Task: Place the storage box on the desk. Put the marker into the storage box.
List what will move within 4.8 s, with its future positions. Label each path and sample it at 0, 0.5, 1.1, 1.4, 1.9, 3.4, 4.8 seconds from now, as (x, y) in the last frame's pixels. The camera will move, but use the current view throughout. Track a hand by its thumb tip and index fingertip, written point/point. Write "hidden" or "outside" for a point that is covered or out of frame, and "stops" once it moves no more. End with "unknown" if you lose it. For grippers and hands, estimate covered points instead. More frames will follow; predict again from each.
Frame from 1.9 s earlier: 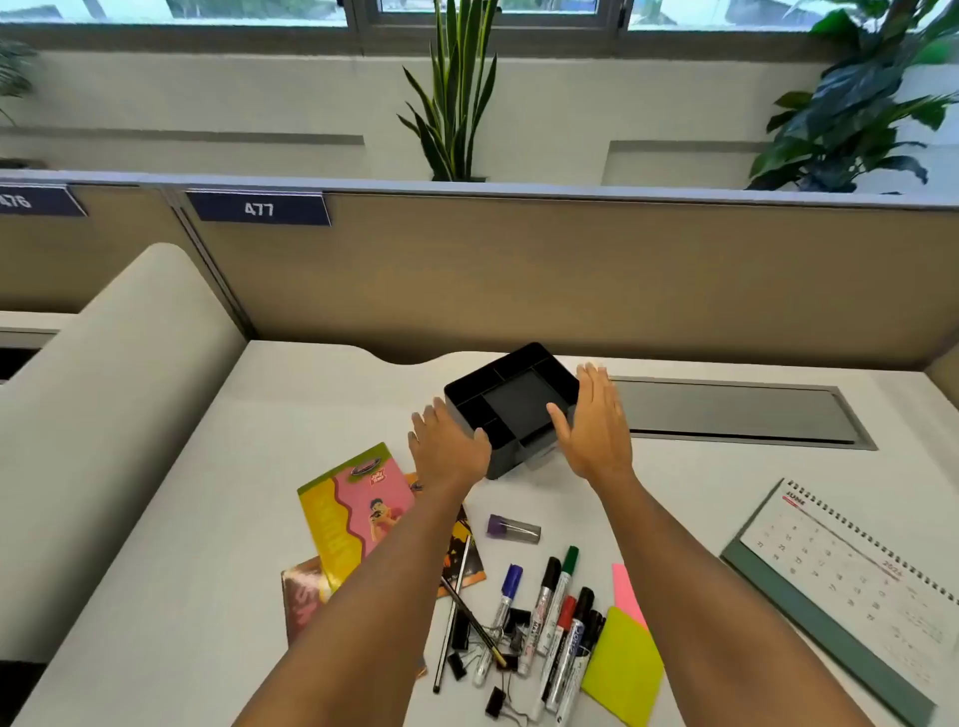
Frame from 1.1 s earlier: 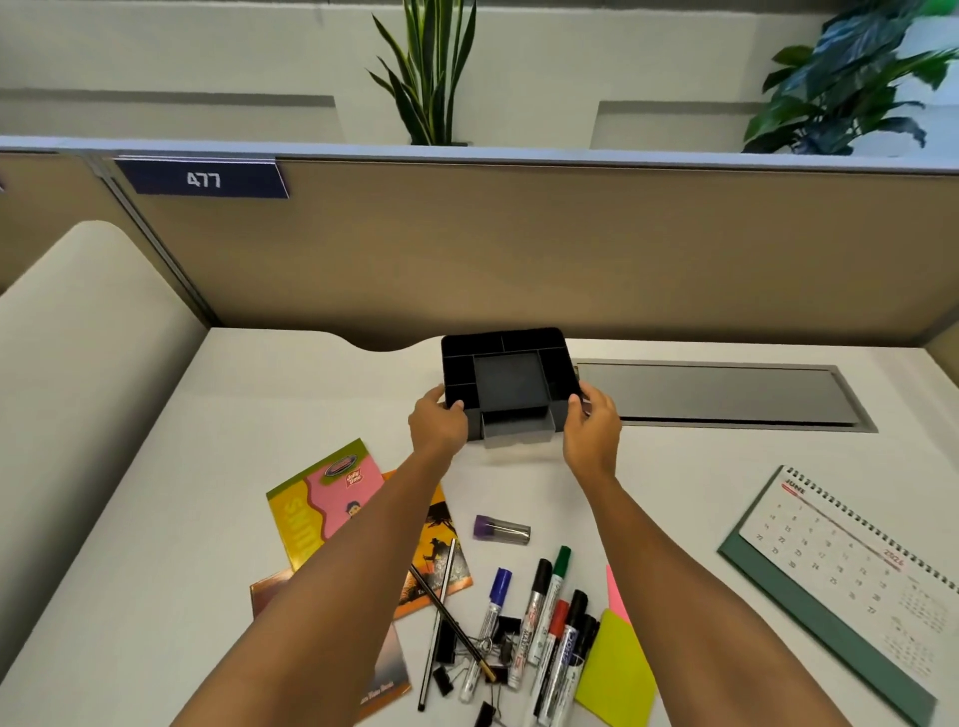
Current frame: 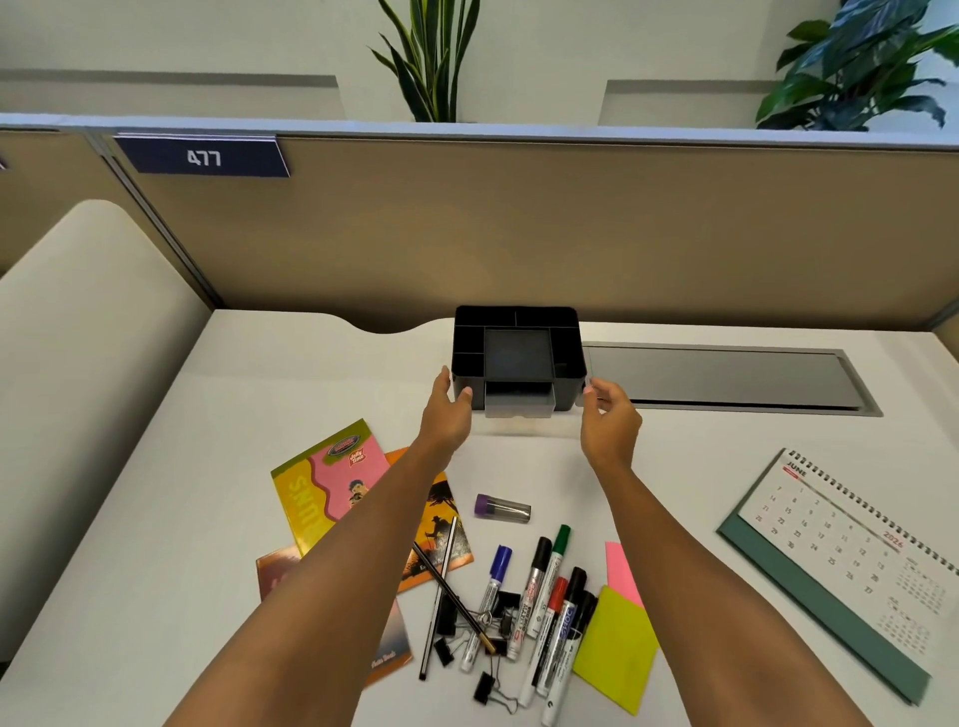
green-capped marker: (550, 577) (550, 577) (564, 546) (593, 448) (590, 358) (584, 375) (584, 375)
black-capped marker: (529, 597) (529, 597) (529, 597) (529, 597) (530, 595) (594, 339) (557, 350)
left hand: (466, 392)/(444, 371) (503, 499)/(499, 481) (523, 519)/(520, 522) (555, 546)/(530, 547) (547, 546)/(529, 551) (504, 447)/(516, 463) (504, 566)/(476, 553)
right hand: (594, 392)/(595, 386) (551, 510)/(578, 510) (576, 500)/(576, 497) (624, 400)/(621, 398) (607, 336)/(607, 327) (606, 318)/(611, 323) (549, 580)/(573, 583)

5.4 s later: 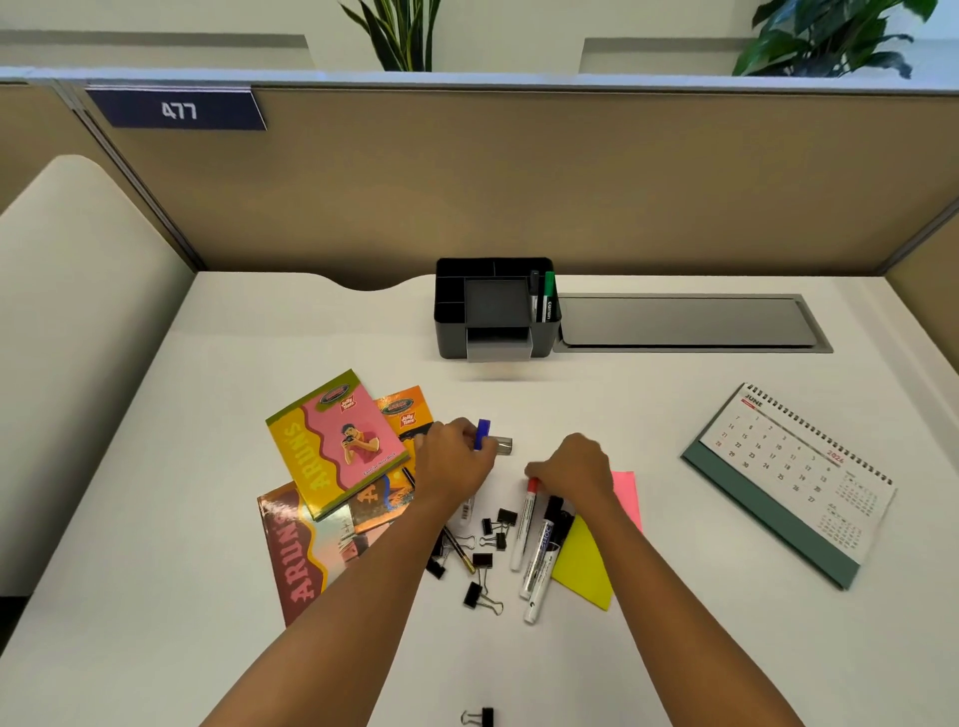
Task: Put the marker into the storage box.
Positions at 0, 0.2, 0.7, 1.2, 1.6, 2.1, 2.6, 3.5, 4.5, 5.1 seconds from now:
red-capped marker: (524, 523) (534, 444) (564, 287) (540, 287) stops
blue-capped marker: (474, 465) (479, 445) (495, 419) (500, 412) (507, 396) (570, 274) (551, 293) stops
black-capped marker: (548, 568) (548, 568) (548, 568) (548, 568) (548, 568) (548, 568) (548, 568) (548, 568) (546, 570) (554, 473)
black-capped marker: (539, 547) (539, 547) (539, 547) (539, 547) (539, 547) (539, 547) (539, 547) (539, 547) (521, 525) (504, 453)
left hand: (488, 435)/(481, 442) (492, 424)/(487, 423) (504, 417)/(504, 410) (509, 405)/(507, 398) (511, 402)/(496, 379) (504, 417)/(492, 392) (499, 419)/(493, 396) (540, 470)/(530, 462) (550, 504)/(512, 512) (503, 441)/(499, 449)
right hand: (533, 466)/(554, 470) (556, 390)/(558, 406) (582, 271)/(585, 277) (527, 334)/(533, 340) (508, 372)/(511, 360) (576, 259)/(584, 245) (576, 285)/(573, 273) (558, 476)/(575, 476) (548, 517)/(565, 514) (565, 424)/(577, 433)

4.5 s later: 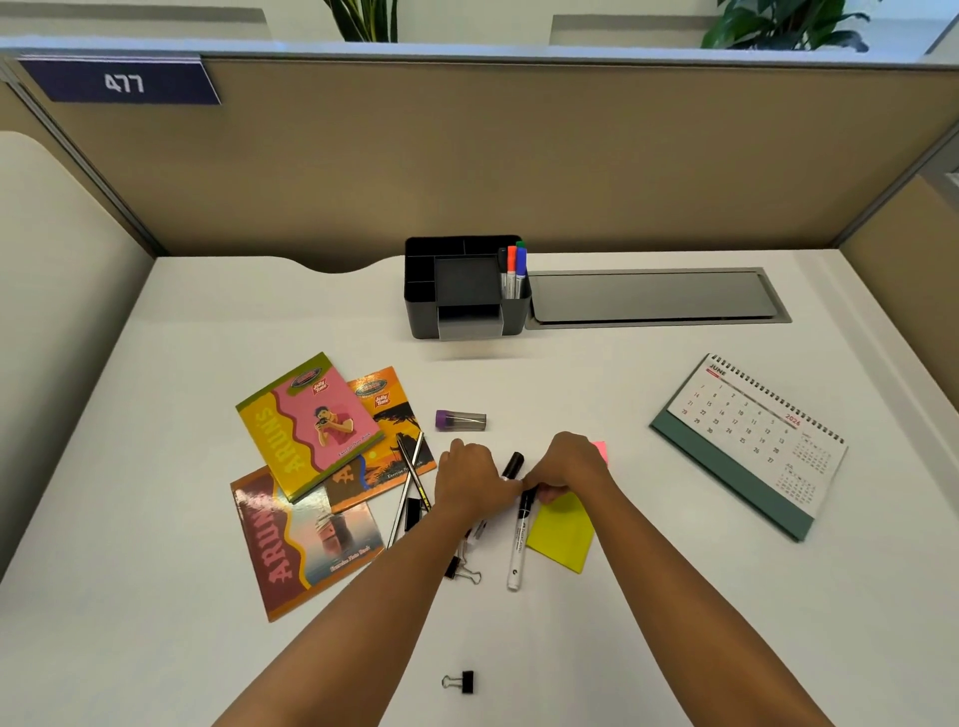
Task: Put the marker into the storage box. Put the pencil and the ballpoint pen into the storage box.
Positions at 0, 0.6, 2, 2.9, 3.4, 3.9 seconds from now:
black-capped marker: (521, 538) (527, 444) (508, 274) stops
black-capped marker: (496, 496) (478, 428) (479, 379) (536, 254) (518, 273) (518, 273)
left hand: (524, 475)/(487, 485) (476, 416)/(473, 424) (481, 384)/(476, 380) (473, 387)/(469, 391) (462, 387)/(459, 395) (405, 400)/(407, 397)
right hand: (522, 488)/(539, 484) (536, 397)/(548, 406) (476, 354)/(483, 357) (541, 239)/(550, 233) (553, 259)/(549, 250) (487, 353)/(481, 348)

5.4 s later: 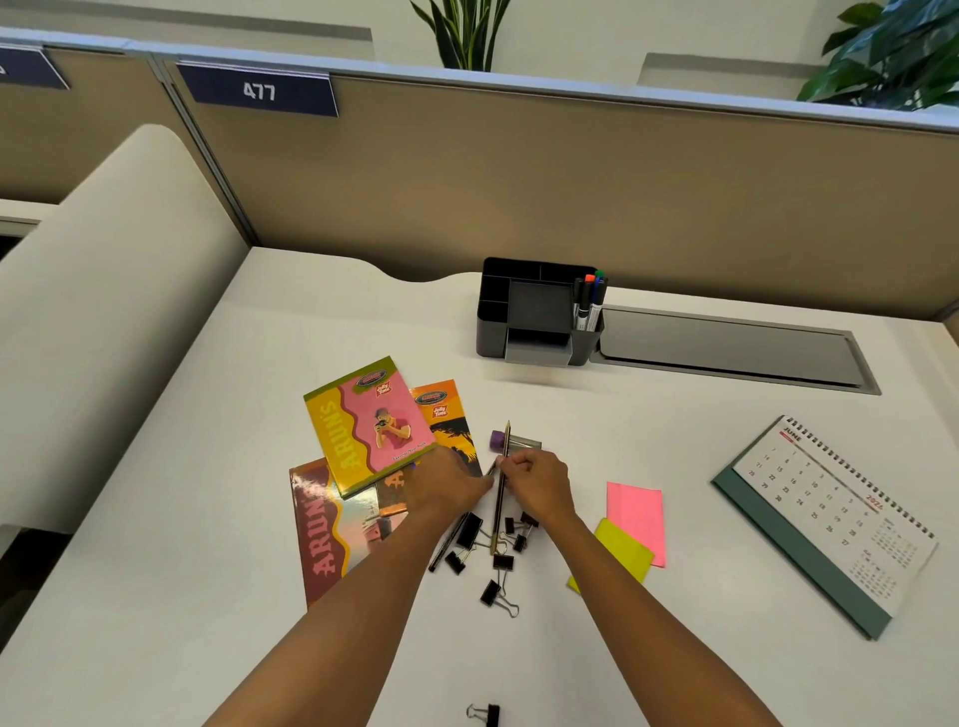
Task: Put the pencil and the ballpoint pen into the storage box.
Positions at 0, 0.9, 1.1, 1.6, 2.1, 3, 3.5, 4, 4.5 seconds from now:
black and gold pencil: (501, 487) (493, 461) (506, 430) (511, 399) (550, 211) (543, 271) stops
slim silver pen: (462, 517) (487, 467) (494, 437) (493, 422) (479, 421) (494, 386) (510, 343) (545, 256) (540, 273)
left hand: (491, 477)/(469, 491) (494, 437)/(496, 438) (491, 430)/(502, 422) (498, 413)/(495, 403) (481, 409)/(479, 398) (490, 391)/(492, 381) (484, 389)/(483, 383) (478, 398)/(478, 392) (473, 404)/(476, 399)
right hand: (501, 457)/(499, 467) (500, 436)/(500, 445) (503, 424)/(500, 429) (513, 380)/(513, 387) (553, 210)/(549, 213) (516, 311)/(520, 320) (526, 282)/(528, 287) (559, 237)/(561, 239) (531, 303)/(531, 299)

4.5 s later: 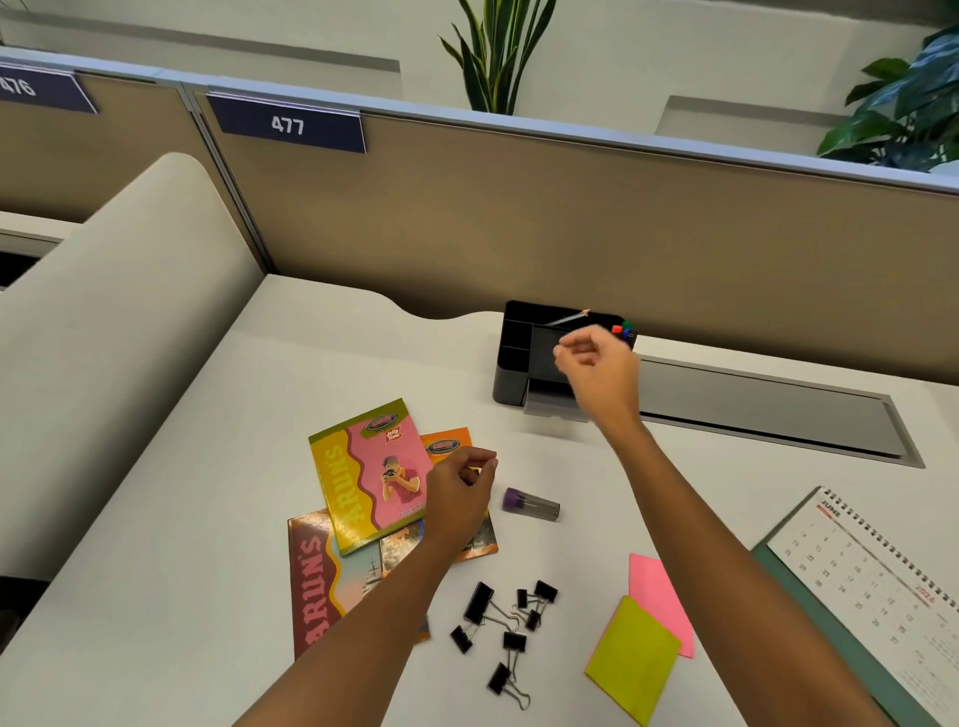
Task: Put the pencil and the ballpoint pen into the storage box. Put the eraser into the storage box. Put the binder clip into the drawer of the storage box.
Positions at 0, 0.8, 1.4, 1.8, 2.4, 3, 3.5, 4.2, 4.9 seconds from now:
purple-capped eraser tube: (532, 505) (538, 436) (527, 348) (517, 355) stops
large black binder clip: (478, 603) (478, 603) (478, 603) (478, 603) (478, 603) (478, 603) (478, 603) (481, 592) (541, 528)
black binder clip: (545, 592) (545, 592) (545, 592) (545, 592) (545, 592) (545, 592) (541, 590) (545, 566) (560, 549)
left hand: (489, 461)/(493, 456) (504, 533)/(474, 462) (504, 535)/(475, 463) (504, 534)/(475, 463) (502, 535)/(474, 463) (490, 524)/(477, 490) (495, 578)/(474, 559) (482, 601)/(489, 575) (549, 553)/(548, 511)
right hand: (557, 358)/(558, 353) (527, 445)/(533, 415) (512, 354)/(522, 341) (505, 359)/(513, 348) (541, 373)/(537, 368) (546, 521)/(543, 514) (502, 602)/(544, 573) (535, 574)/(538, 567) (561, 526)/(544, 522)

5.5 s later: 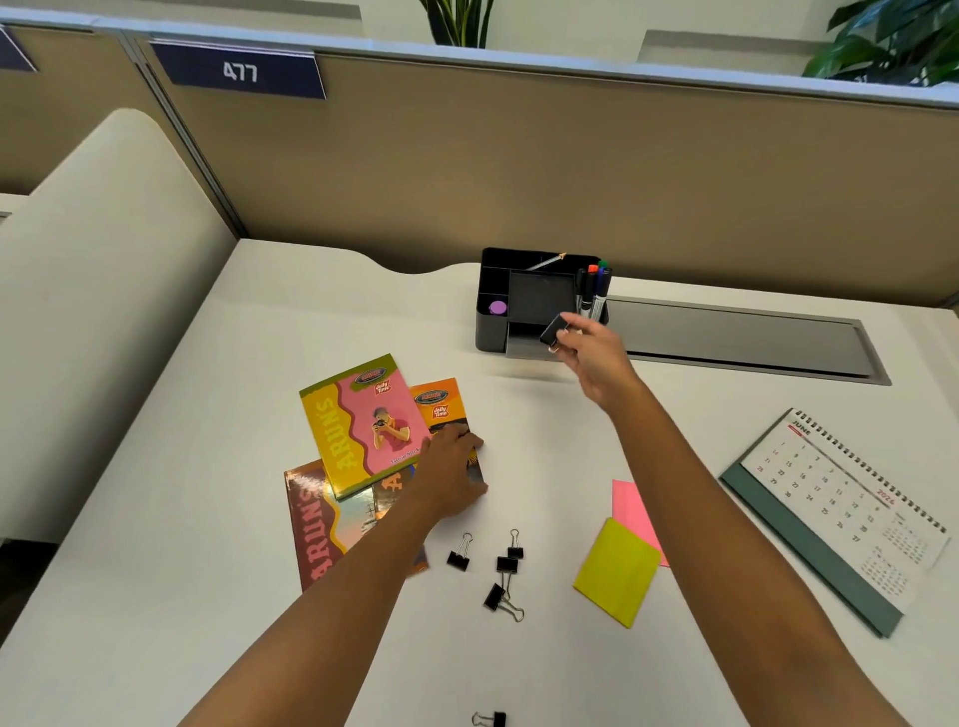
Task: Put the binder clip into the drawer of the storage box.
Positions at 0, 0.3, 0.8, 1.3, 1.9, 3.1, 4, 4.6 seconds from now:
large black binder clip: (553, 330) (538, 323) (526, 341) stops
black binder clip: (458, 561) (458, 561) (458, 561) (458, 561) (458, 561) (462, 540) (471, 522) (549, 510)
pair of black binder clips: (511, 559) (511, 559) (511, 559) (511, 559) (511, 559) (513, 551) (546, 527) (547, 504)
black binder clip: (494, 597) (494, 597) (494, 597) (494, 597) (494, 597) (507, 575) (506, 544) (506, 544)
left hand: (486, 487)/(479, 444) (485, 492)/(479, 443) (485, 490)/(478, 440) (486, 491)/(478, 441) (485, 491)/(478, 444) (458, 547)/(469, 536) (473, 527)/(481, 514) (507, 495)/(502, 486)
right hand: (561, 339)/(559, 319) (544, 321)/(528, 310) (568, 328)/(553, 319) (547, 352)/(541, 344) (534, 382)/(530, 368) (498, 566)/(505, 553) (537, 503)/(530, 505) (545, 486)/(539, 482)

